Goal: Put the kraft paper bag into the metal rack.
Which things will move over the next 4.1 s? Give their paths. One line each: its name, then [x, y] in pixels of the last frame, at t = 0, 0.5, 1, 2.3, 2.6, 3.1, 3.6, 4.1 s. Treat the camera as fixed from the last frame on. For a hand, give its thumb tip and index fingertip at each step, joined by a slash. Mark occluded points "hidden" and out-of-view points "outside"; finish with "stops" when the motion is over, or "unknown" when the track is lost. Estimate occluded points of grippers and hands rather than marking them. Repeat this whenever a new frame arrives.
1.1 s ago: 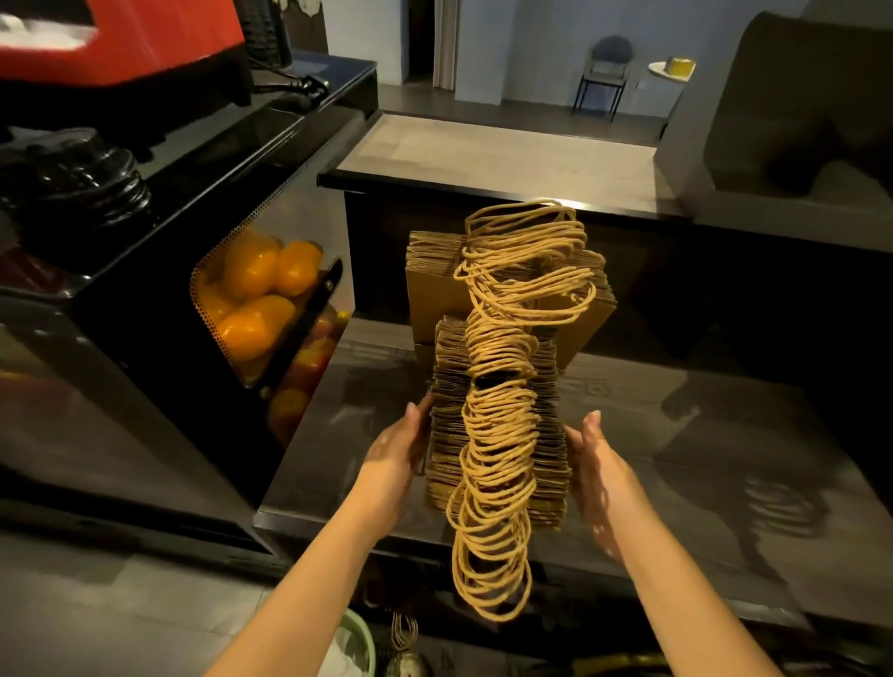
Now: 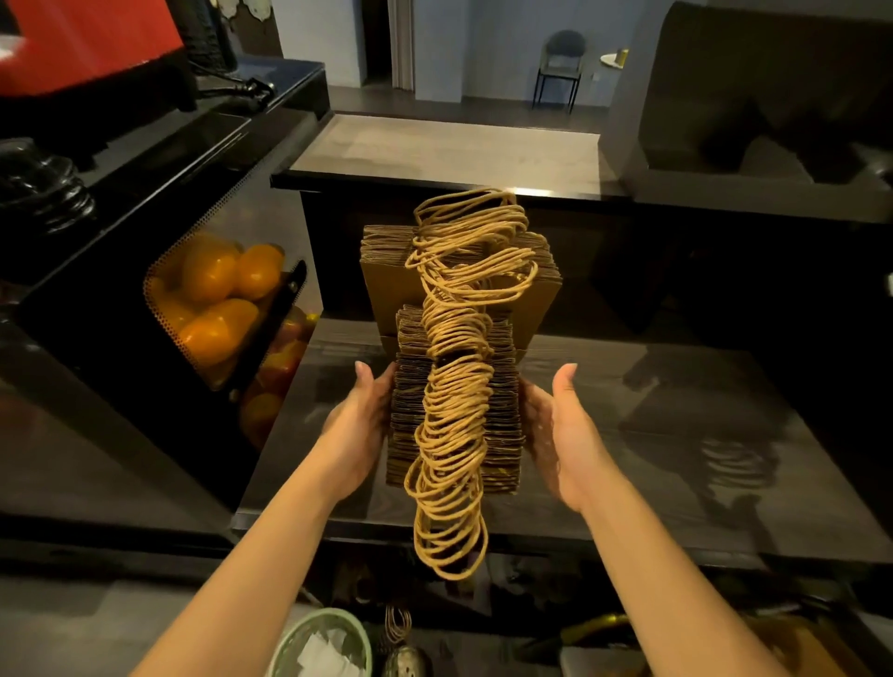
left hand: [366, 363]/[403, 365] [368, 348]/[400, 351] [369, 340]/[397, 341] [384, 320]/[410, 319] [388, 315]/[418, 310] [368, 311]/[376, 313] [349, 232]/[370, 225] [351, 241]/[374, 233]
right hand: [559, 363]/[499, 377] [550, 351]/[502, 363] [555, 325]/[505, 350] [537, 305]/[499, 327] [547, 299]/[510, 328] [579, 310]/[530, 333] [572, 241]/[527, 248] [577, 241]/[533, 249]

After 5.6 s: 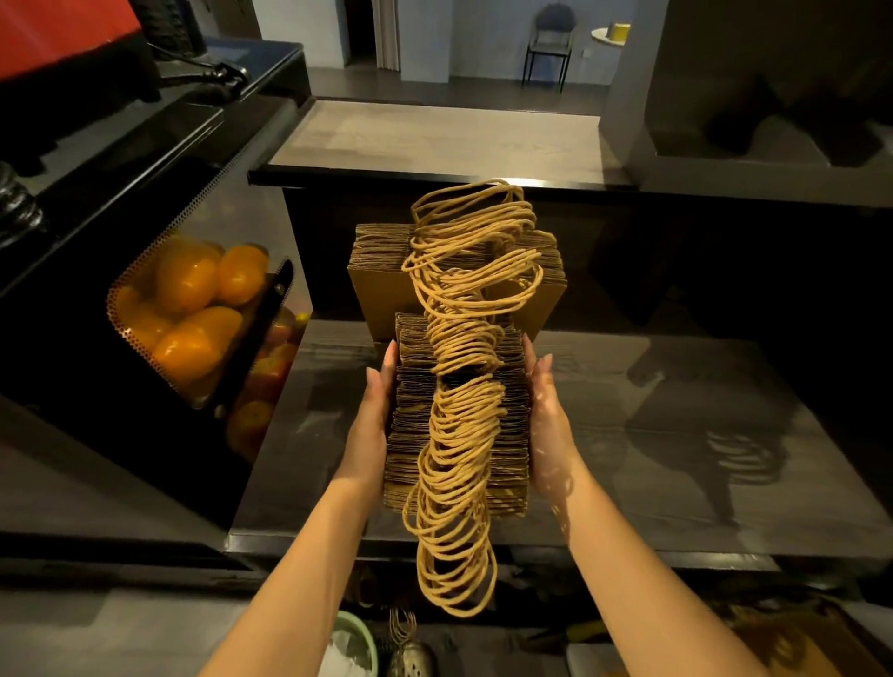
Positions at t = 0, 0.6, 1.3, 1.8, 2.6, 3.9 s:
left hand: [381, 365]/[404, 341] [383, 349]/[396, 322] [389, 345]/[398, 321] [383, 338]/[398, 316] [390, 335]/[402, 315] [374, 376]/[409, 363]
right hand: [538, 355]/[514, 337] [526, 348]/[511, 326] [526, 351]/[504, 325] [525, 351]/[509, 328] [510, 343]/[506, 324] [522, 377]/[508, 364]

